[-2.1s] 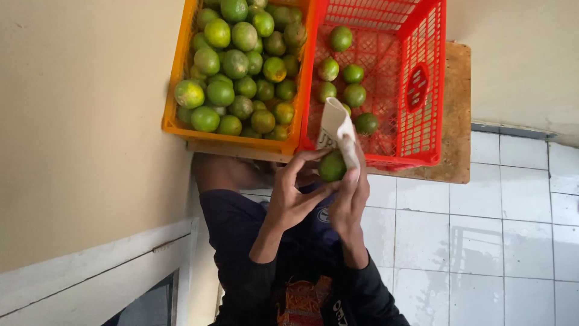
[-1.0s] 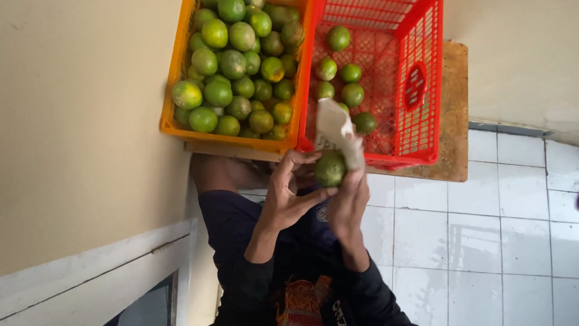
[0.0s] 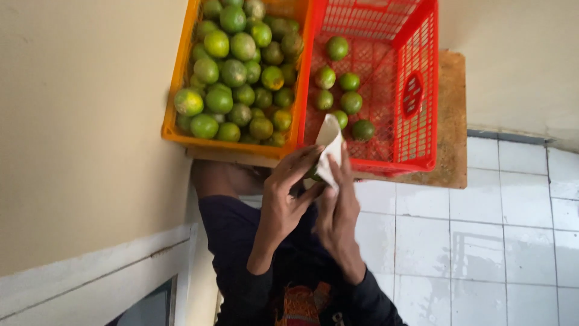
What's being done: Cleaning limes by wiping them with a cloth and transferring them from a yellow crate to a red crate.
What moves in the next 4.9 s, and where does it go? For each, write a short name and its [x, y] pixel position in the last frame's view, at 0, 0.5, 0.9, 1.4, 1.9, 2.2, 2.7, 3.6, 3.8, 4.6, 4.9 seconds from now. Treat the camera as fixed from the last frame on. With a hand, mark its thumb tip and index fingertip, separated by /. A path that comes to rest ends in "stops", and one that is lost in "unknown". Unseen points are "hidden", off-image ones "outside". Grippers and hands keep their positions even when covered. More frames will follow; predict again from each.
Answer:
green lime: [314, 172] [326, 166] [320, 165] [307, 161] [324, 174] [312, 159] [323, 178] [320, 166] [322, 167] [328, 168] [314, 166]
white cloth: [329, 151] [329, 138] [323, 138] [320, 156] [337, 145] [329, 151] [328, 142] [327, 144] [336, 150] [347, 156] [329, 151]
left hand: [328, 179]/[322, 144] [336, 183]/[322, 144] [331, 180]/[308, 142] [321, 177]/[288, 131] [338, 192]/[326, 153] [328, 182]/[308, 148] [333, 198]/[323, 156] [331, 184]/[315, 147] [335, 188]/[322, 152] [337, 192]/[321, 150] [326, 183]/[310, 147]
right hand: [329, 185]/[329, 151] [346, 164]/[338, 139] [339, 163]/[335, 140] [326, 194]/[324, 157] [340, 190]/[338, 150] [324, 196]/[326, 157] [344, 176]/[330, 140] [347, 185]/[339, 152] [332, 193]/[327, 157] [363, 186]/[351, 160] [336, 192]/[337, 161]

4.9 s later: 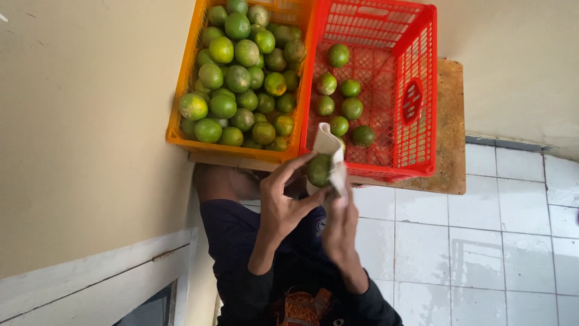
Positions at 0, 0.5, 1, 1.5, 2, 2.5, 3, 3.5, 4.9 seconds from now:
green lime: [318, 170] [314, 173] [317, 179] [322, 172] [325, 168] [338, 192] [327, 183] [313, 162] hidden
white cloth: [333, 157] [331, 157] [321, 147] [332, 153] [339, 157] [348, 155] [319, 154] [328, 164] [324, 155]
left hand: [329, 188]/[315, 152] [328, 188]/[317, 153] [327, 193]/[317, 161] [333, 192]/[316, 154] [336, 187]/[320, 150] [343, 208]/[336, 167] [337, 203]/[322, 160] [330, 189]/[311, 158] [331, 191]/[323, 162]
right hand: [339, 196]/[340, 166] [329, 197]/[331, 163] [330, 173]/[317, 149] [348, 185]/[340, 154] [342, 192]/[347, 158] [359, 199]/[349, 164] [348, 191]/[337, 159] [330, 210]/[323, 174] [323, 178]/[319, 150]

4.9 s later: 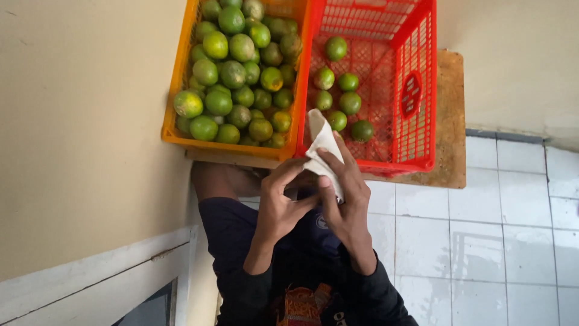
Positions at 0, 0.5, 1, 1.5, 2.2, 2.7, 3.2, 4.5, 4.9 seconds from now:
green lime: hidden [318, 179] [311, 170] [305, 164] [322, 182] [323, 194] [321, 189] [332, 182] [323, 182]
white cloth: [323, 154] [322, 147] [321, 152] [317, 170] [320, 155] [331, 157] [322, 154] [330, 156] [328, 155]
left hand: [330, 190]/[321, 162] [330, 196]/[315, 163] [324, 188]/[305, 156] [315, 183]/[303, 153] [333, 207]/[319, 163] [327, 218]/[323, 175] [326, 216]/[316, 170] [336, 204]/[327, 160] [330, 198]/[323, 162]
right hand: [322, 177]/[318, 149] [335, 183]/[327, 153] [328, 186]/[326, 153] [315, 199]/[309, 171] [350, 175]/[339, 149] [337, 191]/[324, 161] [344, 191]/[331, 150] [355, 186]/[341, 152] [343, 185]/[327, 153]

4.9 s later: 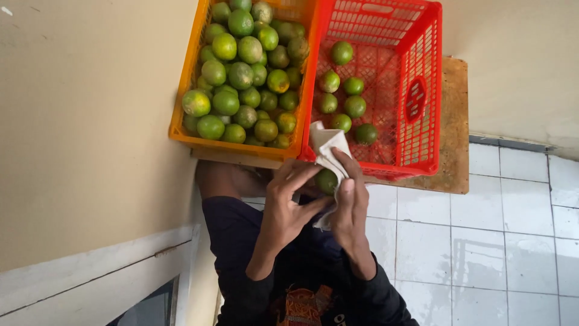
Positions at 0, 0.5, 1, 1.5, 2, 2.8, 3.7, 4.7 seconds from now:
green lime: [327, 180] [323, 170] [318, 161] [317, 179] [333, 185] [323, 173] [337, 179] [331, 175]
white cloth: [331, 153] [330, 150] [336, 162] [339, 157] [335, 151] [342, 159] [333, 153] [339, 155]
left hand: [333, 196]/[326, 159] [335, 189]/[324, 150] [330, 186]/[321, 153] [326, 191]/[324, 158] [337, 209]/[330, 165] [330, 189]/[322, 168] [338, 197]/[334, 158] [330, 190]/[326, 156]
right hand: [347, 183]/[331, 151] [342, 182]/[334, 151] [331, 199]/[334, 165] [330, 190]/[334, 160] [362, 174]/[341, 148] [340, 193]/[345, 160] [365, 177]/[344, 149] [344, 189]/[356, 159]

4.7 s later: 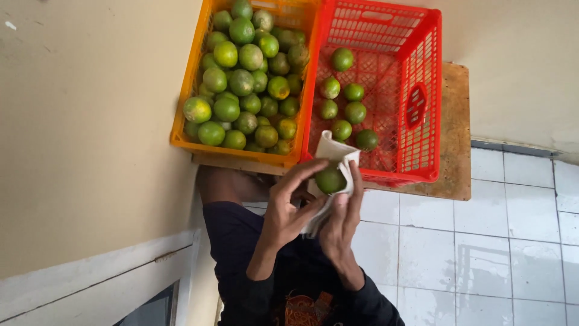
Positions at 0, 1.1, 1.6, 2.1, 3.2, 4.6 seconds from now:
green lime: [330, 178] [323, 176] [327, 174] [324, 170] [316, 178] [313, 191]
white cloth: [338, 158] [340, 162] [345, 161] [337, 156] [317, 153] [329, 163]
left hand: [329, 194]/[325, 159] [329, 194]/[326, 158] [336, 190]/[323, 154] [328, 186]/[321, 149] [328, 192]/[296, 144] [328, 202]/[319, 162]
right hand: [344, 193]/[355, 162] [334, 191]/[340, 164] [340, 196]/[351, 166] [337, 188]/[341, 158] [331, 174]/[315, 152] [328, 197]/[323, 165]

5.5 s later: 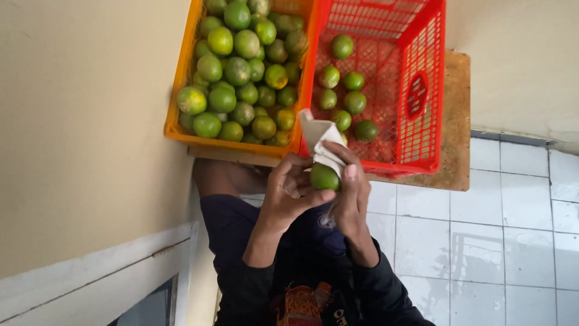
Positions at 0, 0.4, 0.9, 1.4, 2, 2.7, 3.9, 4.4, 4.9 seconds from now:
green lime: [325, 177] [309, 160] [320, 183] [314, 172] [315, 180] [309, 156] [312, 167] [329, 177] [332, 170]
white cloth: [324, 146] [324, 140] [334, 155] [324, 146] [327, 148] [324, 160] [331, 149] [331, 136] [318, 151]
left hand: [333, 197]/[319, 163] [318, 173]/[310, 140] [332, 203]/[321, 160] [325, 178]/[315, 148] [326, 180]/[311, 147] [320, 181]/[308, 151] [325, 185]/[305, 154] [336, 196]/[328, 157] [340, 187]/[327, 156]
right hand: [351, 169]/[323, 143] [326, 177]/[323, 141] [347, 192]/[332, 157] [332, 174]/[324, 146] [328, 179]/[324, 144] [325, 197]/[317, 158] [329, 187]/[331, 154] [353, 170]/[339, 139] [363, 158]/[331, 151]

